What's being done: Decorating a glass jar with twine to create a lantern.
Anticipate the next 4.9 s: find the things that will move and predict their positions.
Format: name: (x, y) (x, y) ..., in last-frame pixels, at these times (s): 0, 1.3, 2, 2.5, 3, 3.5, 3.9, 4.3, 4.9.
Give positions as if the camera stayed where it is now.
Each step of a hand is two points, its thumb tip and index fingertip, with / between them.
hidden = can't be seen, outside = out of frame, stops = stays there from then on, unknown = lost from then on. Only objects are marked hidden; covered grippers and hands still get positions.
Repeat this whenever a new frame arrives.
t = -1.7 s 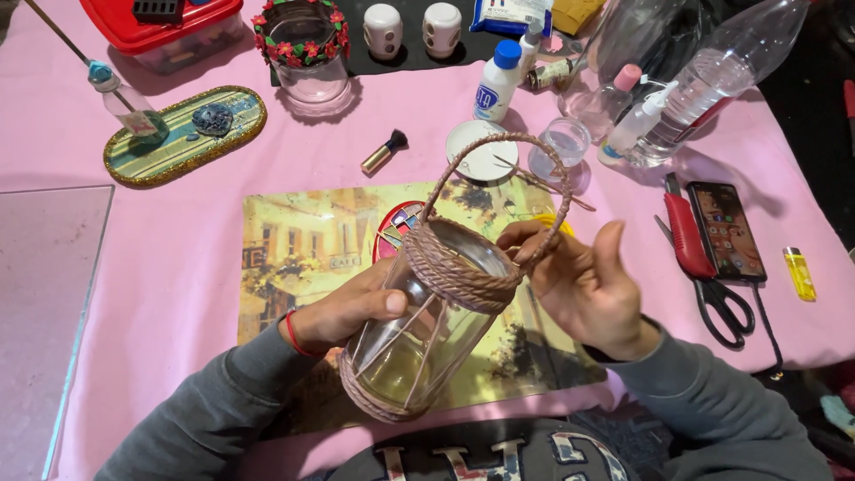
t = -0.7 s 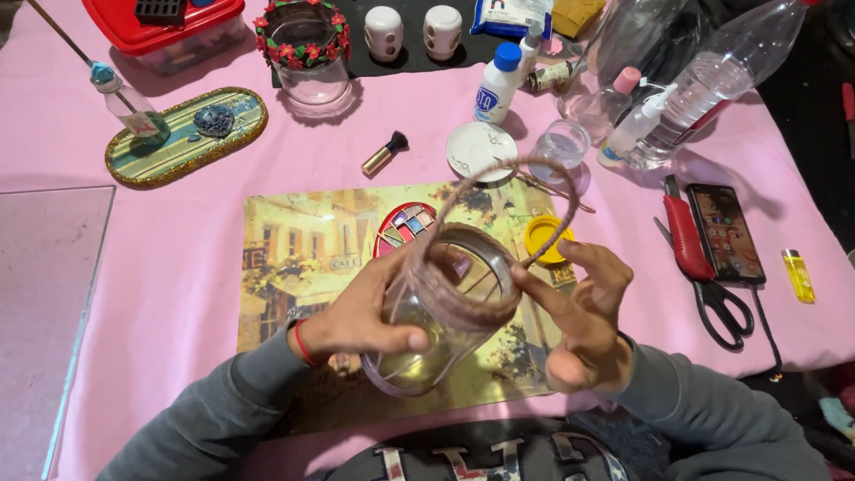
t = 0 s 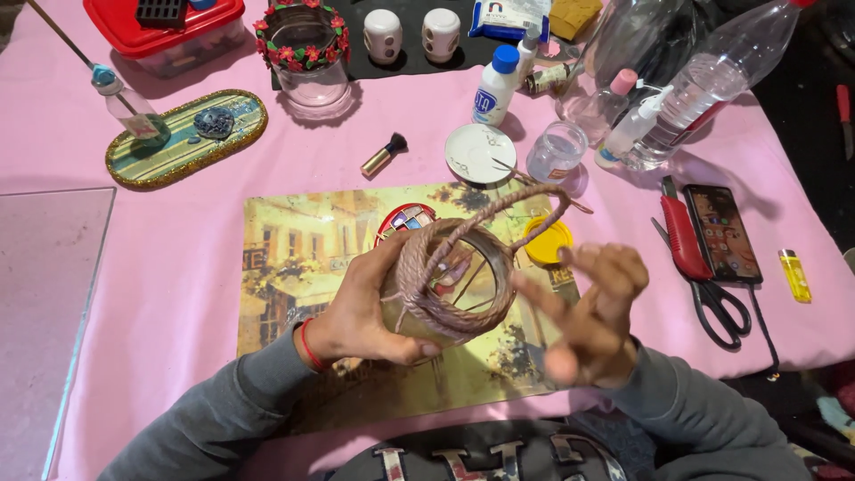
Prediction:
glass jar lantern with twine wrapping and handle: (444, 287) (443, 350) (420, 377) (424, 372) (415, 364) (411, 356) (413, 358) (421, 361) (419, 339)
left hand: (434, 343)/(438, 233) (408, 366)/(478, 300) (378, 361)/(477, 335) (382, 351)/(470, 335) (368, 344)/(469, 307) (366, 336)/(461, 297) (371, 343)/(461, 306) (396, 347)/(467, 327) (389, 316)/(457, 296)
right hand: (559, 370)/(522, 281) (604, 350)/(488, 286) (589, 376)/(486, 327) (590, 384)/(474, 304) (652, 349)/(513, 318) (649, 366)/(515, 344) (615, 341)/(493, 316) (562, 351)/(428, 294) (609, 354)/(503, 290)

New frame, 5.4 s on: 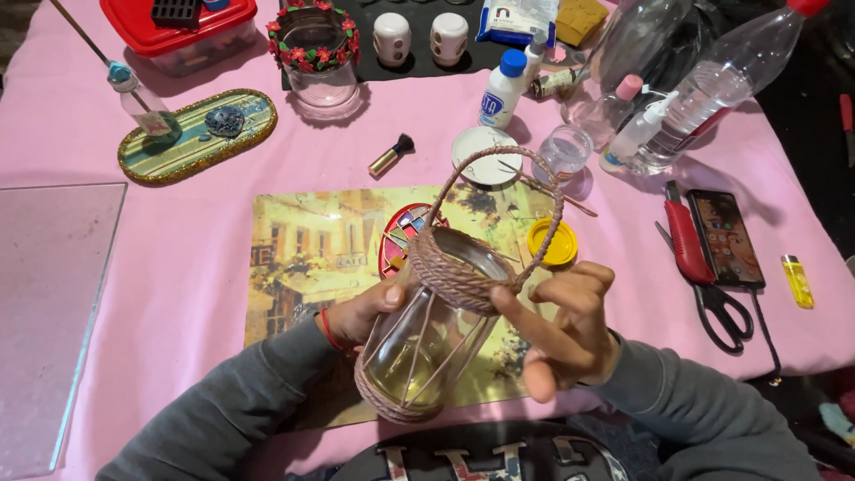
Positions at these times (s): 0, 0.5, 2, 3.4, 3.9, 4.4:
glass jar lantern with twine wrapping and handle: (430, 325) (407, 296) (396, 276) (410, 301) (413, 307) (414, 311)
left hand: (404, 299)/(446, 284) (391, 282)/(449, 284) (342, 251)/(432, 239) (356, 249)/(445, 260) (367, 257)/(455, 268) (366, 263)/(450, 271)
right hand: (545, 396)/(503, 292) (539, 361)/(503, 283) (445, 289)/(448, 287) (499, 325)/(482, 247) (476, 335)/(453, 239) (492, 346)/(462, 266)

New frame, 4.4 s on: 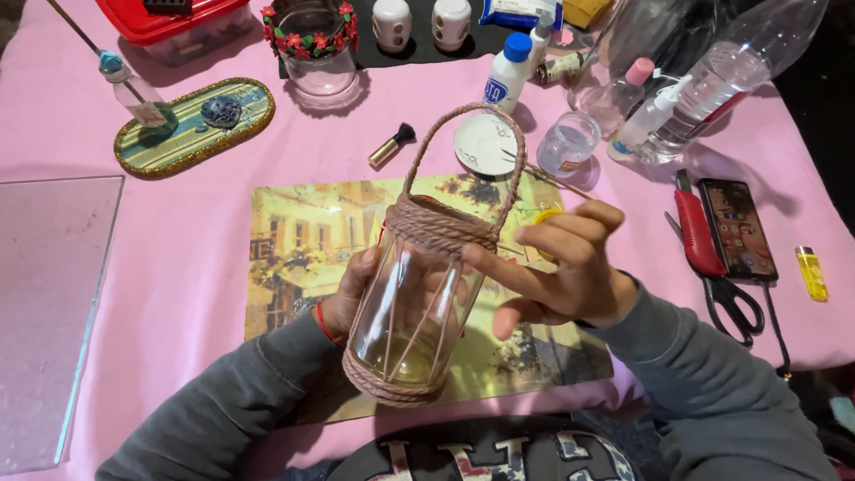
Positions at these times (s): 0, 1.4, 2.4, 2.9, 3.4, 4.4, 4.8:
glass jar lantern with twine wrapping and handle: (419, 301) (440, 295) (387, 222) (394, 229) (400, 235) (442, 289) (438, 286)
left hand: (372, 252)/(456, 261) (426, 261)/(467, 262) (359, 200)/(402, 200) (366, 204)/(400, 198) (379, 209)/(414, 197) (427, 244)/(463, 262) (426, 237)/(461, 268)
right hand: (499, 335)/(469, 254) (467, 341)/(438, 232) (452, 282)/(458, 257) (455, 281)/(469, 283) (455, 279)/(461, 277) (494, 309)/(463, 251) (493, 350)/(453, 280)

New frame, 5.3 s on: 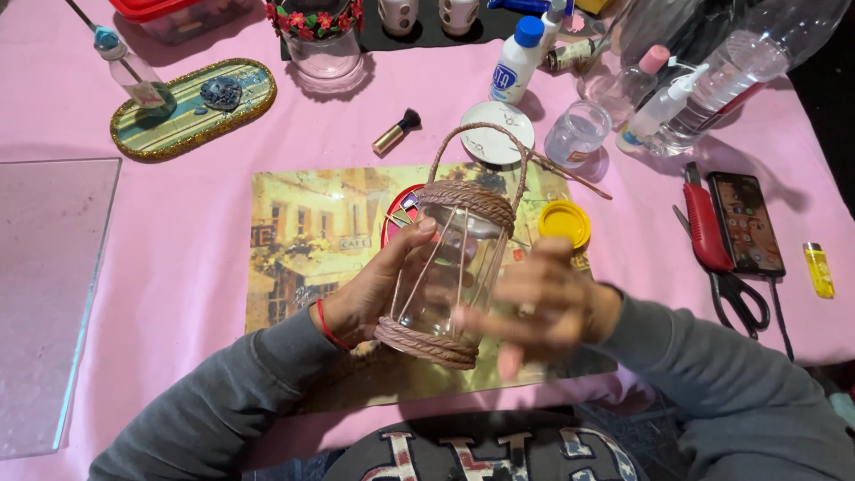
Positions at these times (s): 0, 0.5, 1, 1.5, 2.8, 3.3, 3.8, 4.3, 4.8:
glass jar lantern with twine wrapping and handle: (445, 275) (445, 277) (447, 278) (441, 274) (405, 227) (415, 244) (416, 239) (425, 244) (429, 251)
left hand: (430, 224)/(472, 256) (433, 224)/(471, 258) (432, 224)/(470, 261) (428, 219)/(464, 255) (350, 197)/(421, 191) (359, 213)/(437, 199) (365, 200)/(435, 203) (380, 204)/(451, 216) (388, 209)/(456, 224)
right hand: (507, 382)/(461, 314) (497, 423)/(449, 351) (491, 360)/(456, 294) (491, 287)/(460, 224) (463, 271)/(467, 275) (464, 270)/(466, 277) (463, 273)/(463, 265) (483, 380)/(449, 307) (484, 360)/(446, 300)

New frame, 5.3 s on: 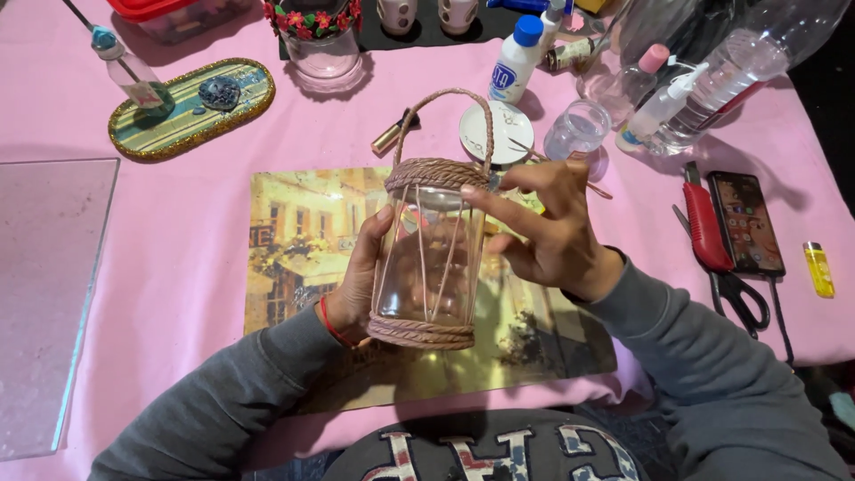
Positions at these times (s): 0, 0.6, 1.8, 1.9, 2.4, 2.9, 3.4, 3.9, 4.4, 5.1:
glass jar lantern with twine wrapping and handle: (429, 254) (428, 254) (429, 257) (432, 263) (435, 269) (446, 282) stops
left hand: (386, 211)/(460, 230) (385, 208)/(462, 229) (397, 211)/(461, 234) (398, 216)/(465, 243) (409, 218)/(472, 249) (421, 240)/(468, 253) (438, 252)/(474, 256) (451, 253)/(465, 250) (473, 269)/(459, 242) (437, 242)/(475, 245)
right hand: (494, 264)/(465, 192) (482, 372)/(438, 303) (477, 401)/(434, 319) (480, 334)/(442, 281) (492, 276)/(449, 205) (512, 287)/(473, 207) (500, 314)/(469, 234) (486, 317)/(457, 228) (498, 310)/(467, 222) (541, 306)/(513, 219)

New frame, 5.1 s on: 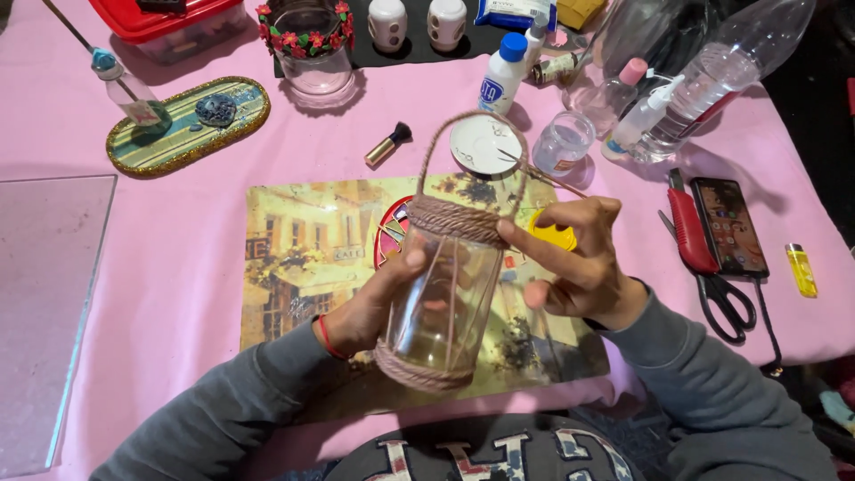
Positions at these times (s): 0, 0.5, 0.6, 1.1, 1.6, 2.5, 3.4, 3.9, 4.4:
glass jar lantern with twine wrapping and handle: (441, 291) (431, 302) (427, 302) (412, 271) (450, 240) (385, 247) (430, 274) (438, 302) (445, 306)
left hand: (426, 253)/(466, 253) (389, 249)/(462, 255) (386, 248)/(467, 260) (372, 229)/(466, 219) (385, 217)/(455, 229) (350, 258)/(391, 201) (422, 278)/(444, 252) (407, 299)/(448, 257) (426, 303)/(460, 266)
right hand: (531, 315)/(502, 228) (509, 323)/(482, 234) (525, 325)/(499, 243) (554, 297)/(519, 227) (455, 335)/(537, 233) (457, 292)/(452, 276) (459, 269)/(448, 261) (456, 269)/(460, 275) (467, 266)/(459, 248)

